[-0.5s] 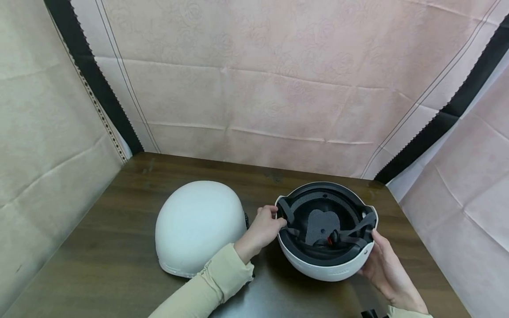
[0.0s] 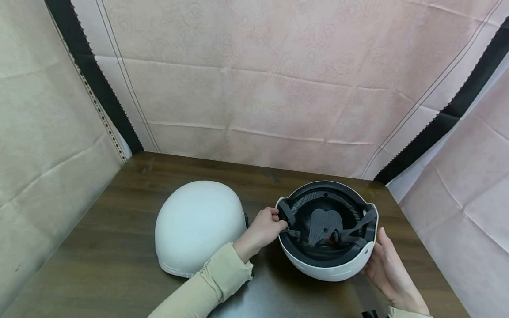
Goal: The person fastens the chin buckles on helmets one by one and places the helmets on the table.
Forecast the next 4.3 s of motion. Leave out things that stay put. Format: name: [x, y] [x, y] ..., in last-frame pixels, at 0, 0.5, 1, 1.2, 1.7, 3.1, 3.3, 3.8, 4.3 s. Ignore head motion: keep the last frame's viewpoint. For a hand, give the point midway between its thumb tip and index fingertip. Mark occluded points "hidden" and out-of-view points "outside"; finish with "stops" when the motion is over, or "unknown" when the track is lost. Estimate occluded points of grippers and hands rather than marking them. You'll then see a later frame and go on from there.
left hand: [280, 218] [281, 222] [280, 224] [280, 223] [283, 227] [337, 229] stops
right hand: [364, 232] [363, 227] [364, 229] [361, 228] [357, 223] [353, 224] stops

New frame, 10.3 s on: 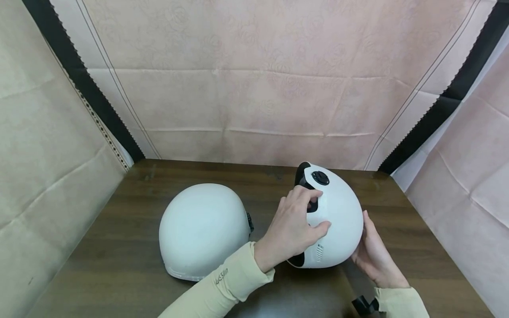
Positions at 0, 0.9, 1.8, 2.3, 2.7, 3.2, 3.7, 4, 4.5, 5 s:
left hand: [324, 209] [320, 207] [314, 204] [311, 202] [309, 201] [307, 203] [305, 203] [301, 202] [299, 204] [298, 205]

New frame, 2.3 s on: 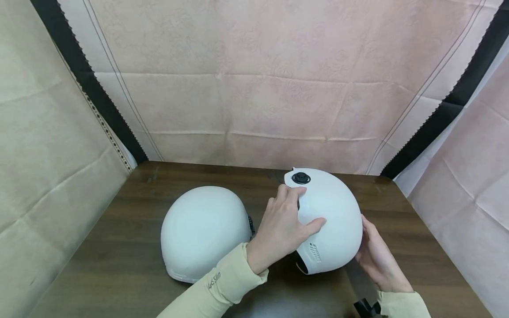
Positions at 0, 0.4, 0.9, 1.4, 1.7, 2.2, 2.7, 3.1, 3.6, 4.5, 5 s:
white helmet: [324, 221] [323, 220] [323, 221] [324, 222] [323, 222] [320, 223] [320, 224] [319, 225] [319, 227] [314, 228] [313, 228]
left hand: [312, 205] [311, 203] [308, 205] [306, 205] [303, 204] [300, 206] [299, 208] [297, 210] [297, 208] [290, 209] [288, 210]

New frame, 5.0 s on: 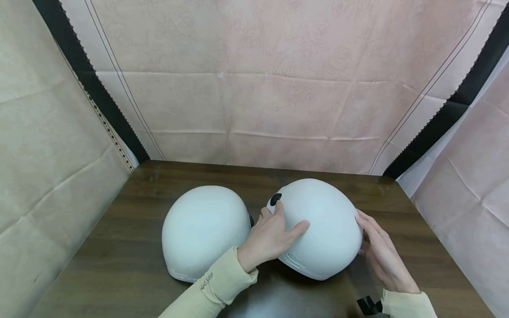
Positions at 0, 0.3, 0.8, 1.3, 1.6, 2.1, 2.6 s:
left hand: [290, 210] [289, 212] [287, 218] [288, 223] [287, 225] [287, 227] [287, 230]

